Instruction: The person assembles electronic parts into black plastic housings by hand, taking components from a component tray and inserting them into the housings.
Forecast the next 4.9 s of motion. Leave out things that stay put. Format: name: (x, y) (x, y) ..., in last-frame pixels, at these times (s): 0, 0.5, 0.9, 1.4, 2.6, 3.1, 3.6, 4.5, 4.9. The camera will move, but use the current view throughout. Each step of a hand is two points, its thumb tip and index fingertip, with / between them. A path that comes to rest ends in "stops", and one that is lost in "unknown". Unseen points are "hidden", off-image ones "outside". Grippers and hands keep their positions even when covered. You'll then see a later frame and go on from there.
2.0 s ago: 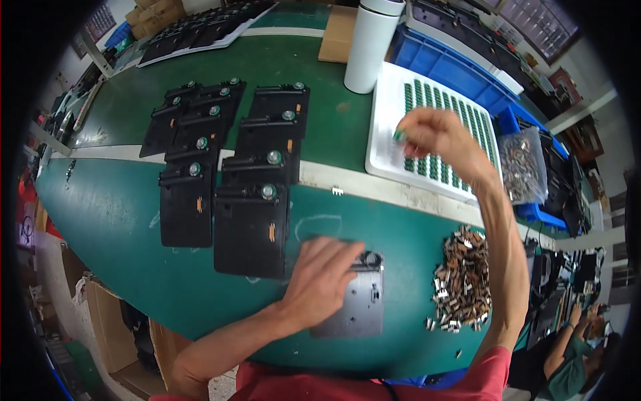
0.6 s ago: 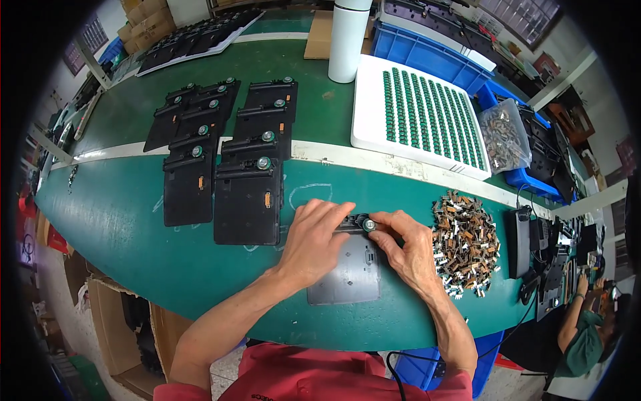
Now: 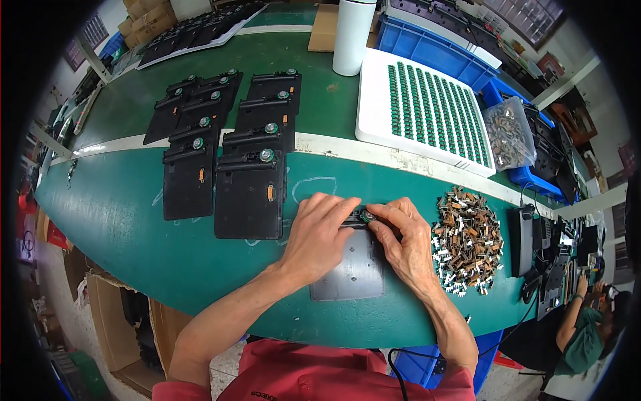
small brown and metal slide switch: hidden hidden hidden hidden hidden (418, 237) (410, 234) (381, 247) (375, 250)
left hand: (347, 233)/(358, 201) (346, 233)/(357, 201) (347, 232)/(358, 203) (347, 231)/(357, 212) stops
right hand: (373, 226)/(373, 209) (373, 224)/(378, 210) (377, 221)/(371, 210) (377, 218)/(368, 211) (437, 237)/(434, 229) (424, 242)/(421, 229) (413, 242)/(411, 229) (382, 252)/(382, 243) (379, 256)/(380, 244)

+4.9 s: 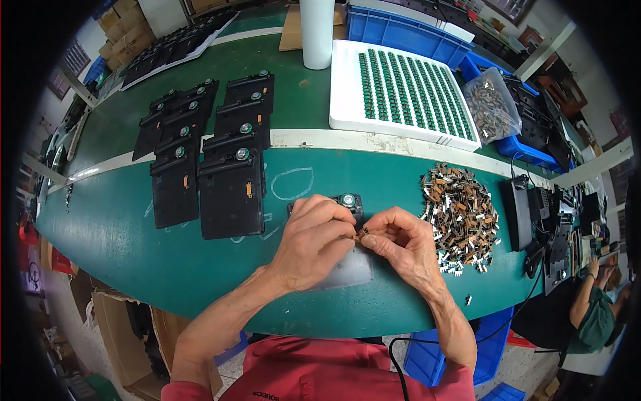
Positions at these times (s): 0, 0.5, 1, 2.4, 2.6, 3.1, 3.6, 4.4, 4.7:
small brown and metal slide switch: (360, 236) (358, 240) (360, 243) (375, 232) (367, 236) (365, 237) (364, 236) (362, 238) (356, 238)
left hand: (348, 243)/(348, 236) (349, 242)/(350, 237) (354, 244)/(354, 236) (335, 227)/(338, 199) (332, 229)/(335, 199) (331, 228)/(335, 199) (330, 228)/(336, 199) (324, 223)/(335, 200) (323, 221)/(334, 196)
right hand: (364, 241)/(364, 229) (398, 220)/(397, 208) (365, 250)/(364, 233) (373, 242)/(373, 225) (367, 245)/(364, 229) (365, 245)/(362, 231) (367, 243)/(366, 233) (367, 245)/(369, 238) (372, 238)/(373, 230)

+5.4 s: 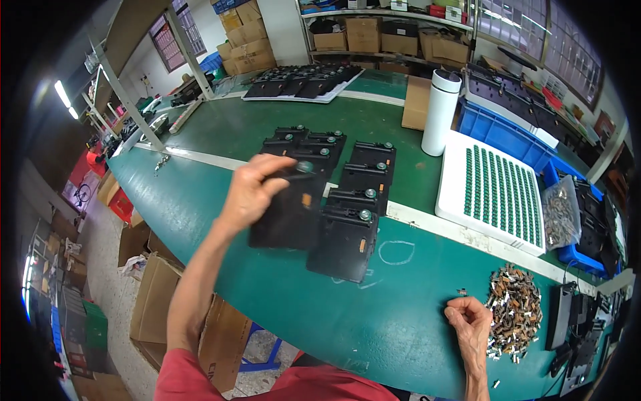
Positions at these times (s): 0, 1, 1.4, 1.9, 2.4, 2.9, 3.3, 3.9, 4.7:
black plastic housing: (288, 206) (264, 171) stops
black plastic housing: hidden hidden hidden hidden (195, 325) (144, 305) (335, 308) (429, 290) (434, 290)
round green circuit board: (304, 166) (276, 150) stops
small brown and metal slide switch: (306, 200) (272, 168) stops
left hand: (283, 184)/(291, 163) (261, 161)/(266, 145) (247, 165)/(249, 145) (176, 308)/(165, 301) (193, 333)/(181, 326) (138, 325)/(133, 316) (284, 279)/(280, 280) (402, 251)/(416, 239) (410, 327)/(442, 286)
right hand: (447, 310)/(449, 307) (452, 316)/(455, 314) (451, 315)/(453, 314) (461, 302)/(463, 303) (467, 300)/(469, 297) (467, 296)/(470, 294) (453, 309)/(449, 292) (460, 307)/(461, 284) (458, 309)/(463, 300)

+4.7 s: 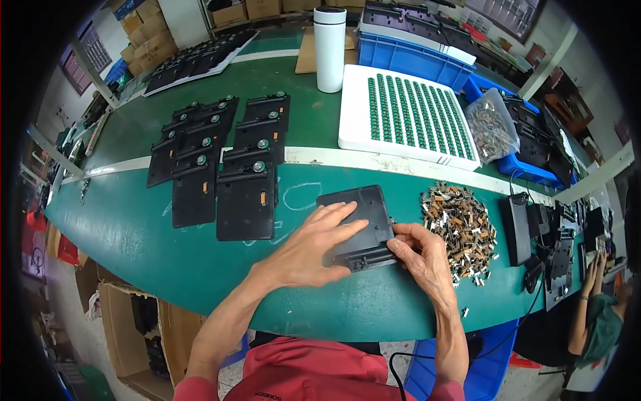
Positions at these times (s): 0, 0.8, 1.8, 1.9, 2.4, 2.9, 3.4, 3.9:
black plastic housing: (358, 229) (354, 230) (350, 261) stops
round green circuit board: hidden hidden hidden hidden hidden hidden (375, 83) (393, 72)
left hand: (343, 275)/(364, 222) (331, 284)/(358, 240) (352, 278)/(349, 251) (349, 277)/(347, 250) (352, 267)/(358, 245) (351, 269)/(360, 246) stops
right hand: (391, 244)/(396, 232) (393, 248)/(394, 228) (414, 231)/(413, 217) (411, 232)/(409, 218) (407, 222)/(401, 210) (392, 99)/(389, 93) (379, 82)/(377, 82) (397, 66)/(392, 71)

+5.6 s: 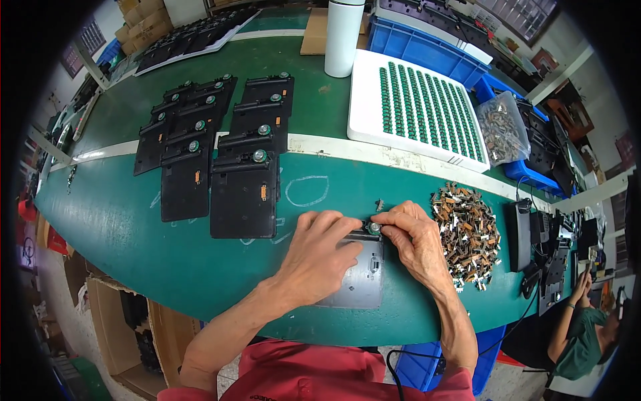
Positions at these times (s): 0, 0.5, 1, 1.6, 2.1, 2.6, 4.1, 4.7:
right hand: (385, 231)/(377, 220) (383, 233)/(377, 224) (383, 235)/(380, 221) (377, 239)/(377, 221) (379, 234)/(377, 220) (380, 234)/(374, 221) (391, 230)/(387, 217) (399, 218)/(392, 205)

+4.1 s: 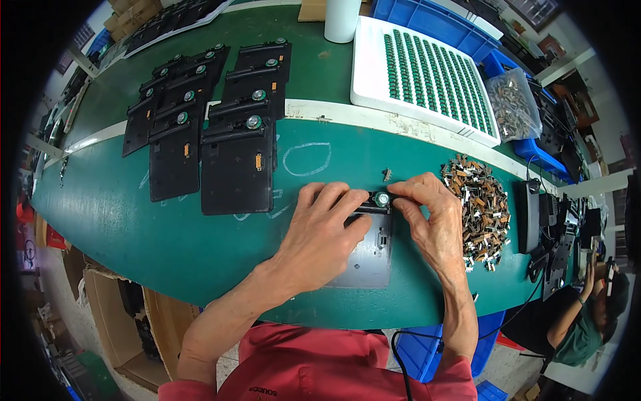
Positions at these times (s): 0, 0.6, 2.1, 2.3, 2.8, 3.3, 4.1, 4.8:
small brown and metal slide switch: (388, 174) (388, 174) (387, 236) (386, 235) (386, 233) (382, 226) stops
right hand: (399, 202)/(395, 188) (408, 190)/(401, 175) (392, 239)/(384, 229) (393, 236)/(384, 227) (392, 237)/(388, 230) (389, 237)/(390, 227) (385, 239)/(386, 230) (387, 239)/(389, 232)

